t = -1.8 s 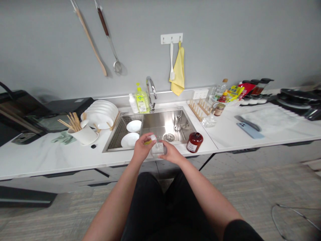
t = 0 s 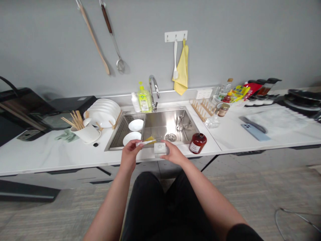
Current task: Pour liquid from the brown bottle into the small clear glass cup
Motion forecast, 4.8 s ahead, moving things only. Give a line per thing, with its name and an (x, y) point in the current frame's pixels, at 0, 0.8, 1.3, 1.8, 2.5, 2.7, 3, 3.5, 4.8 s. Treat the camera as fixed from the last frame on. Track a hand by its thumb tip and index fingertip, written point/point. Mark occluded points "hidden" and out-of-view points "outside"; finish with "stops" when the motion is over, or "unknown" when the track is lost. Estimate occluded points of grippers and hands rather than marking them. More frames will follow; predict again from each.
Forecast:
small clear square glass container: (160, 149) (161, 149) (160, 149) (160, 149) (159, 149) (158, 148) (152, 139) (154, 122) (155, 121)
brown bottle with white label: (198, 143) (198, 143) (198, 143) (198, 143) (198, 143) (196, 141) (189, 129) (169, 124) (165, 123)
white pump cap with tube: (141, 143) (97, 148) (100, 146) stops
left hand: (143, 144)/(139, 142) (100, 146)/(98, 149) (97, 146)/(95, 146) (161, 157)/(157, 140) (160, 156)/(156, 144) (159, 155)/(155, 144) (153, 146)/(148, 135) (155, 127)/(152, 119) (157, 125)/(156, 118)
right hand: (160, 157)/(160, 141) (161, 157)/(160, 140) (161, 157)/(160, 139) (160, 157)/(161, 136) (193, 149)/(206, 135) (191, 146)/(199, 134) (185, 135)/(190, 120) (169, 129)/(168, 119) (166, 129)/(164, 121)

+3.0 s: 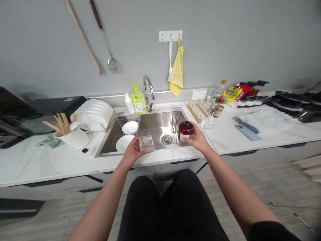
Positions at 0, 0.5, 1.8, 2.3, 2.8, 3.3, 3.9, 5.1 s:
small clear square glass container: (147, 143) (149, 125) stops
brown bottle with white label: (186, 131) (165, 126) (161, 125) stops
left hand: (149, 151)/(144, 139) (151, 130)/(147, 121) (152, 128)/(151, 120) stops
right hand: (182, 138)/(186, 122) (165, 131)/(163, 121) (162, 132)/(160, 123) stops

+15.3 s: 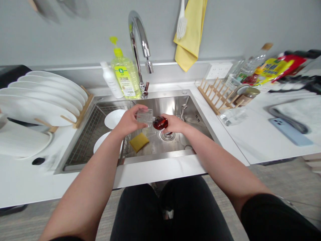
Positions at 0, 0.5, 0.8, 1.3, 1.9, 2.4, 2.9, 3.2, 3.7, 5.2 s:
small clear square glass container: (145, 117) (144, 117) (144, 116) (145, 115) (147, 112) (148, 111) (151, 109) (152, 108) (154, 107) (157, 104)
left hand: (148, 125)/(147, 110) (148, 126)/(147, 109) (148, 125)/(147, 108) (148, 124)/(149, 108) (150, 122)/(151, 105) (150, 120)/(152, 103) (150, 118)/(155, 102) (151, 117)/(157, 101) (150, 116)/(159, 100) (153, 114)/(162, 99)
right hand: (163, 133)/(158, 121) (162, 133)/(157, 121) (161, 133)/(157, 121) (161, 133)/(157, 120) (160, 132)/(156, 118) (160, 132)/(156, 117) (160, 132)/(155, 117) (159, 131)/(156, 116) stops

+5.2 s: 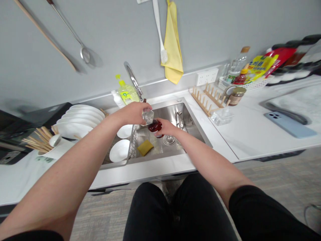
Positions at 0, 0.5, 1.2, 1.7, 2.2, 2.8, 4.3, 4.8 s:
small clear square glass container: (148, 116) (142, 118) (136, 136) (140, 147) (141, 149) (141, 149) (154, 164) (149, 174)
brown bottle with white label: (155, 127) (155, 126) (157, 128) (170, 132) (226, 152) (231, 140) (230, 148) (230, 148)
white pump cap with tube: hidden hidden hidden hidden hidden hidden (59, 182) (67, 228)
left hand: (145, 123)/(152, 111) (145, 126)/(145, 113) (138, 143)/(129, 131) (143, 155)/(135, 143) (144, 155)/(138, 142) (144, 156)/(138, 142) (81, 169)/(73, 171) (99, 199)/(103, 184)
right hand: (155, 135)/(152, 123) (155, 136)/(152, 123) (155, 136)/(153, 122) (165, 142)/(169, 122) (217, 160)/(223, 138) (223, 148)/(237, 127) (153, 177)/(154, 158) (149, 188)/(153, 163)

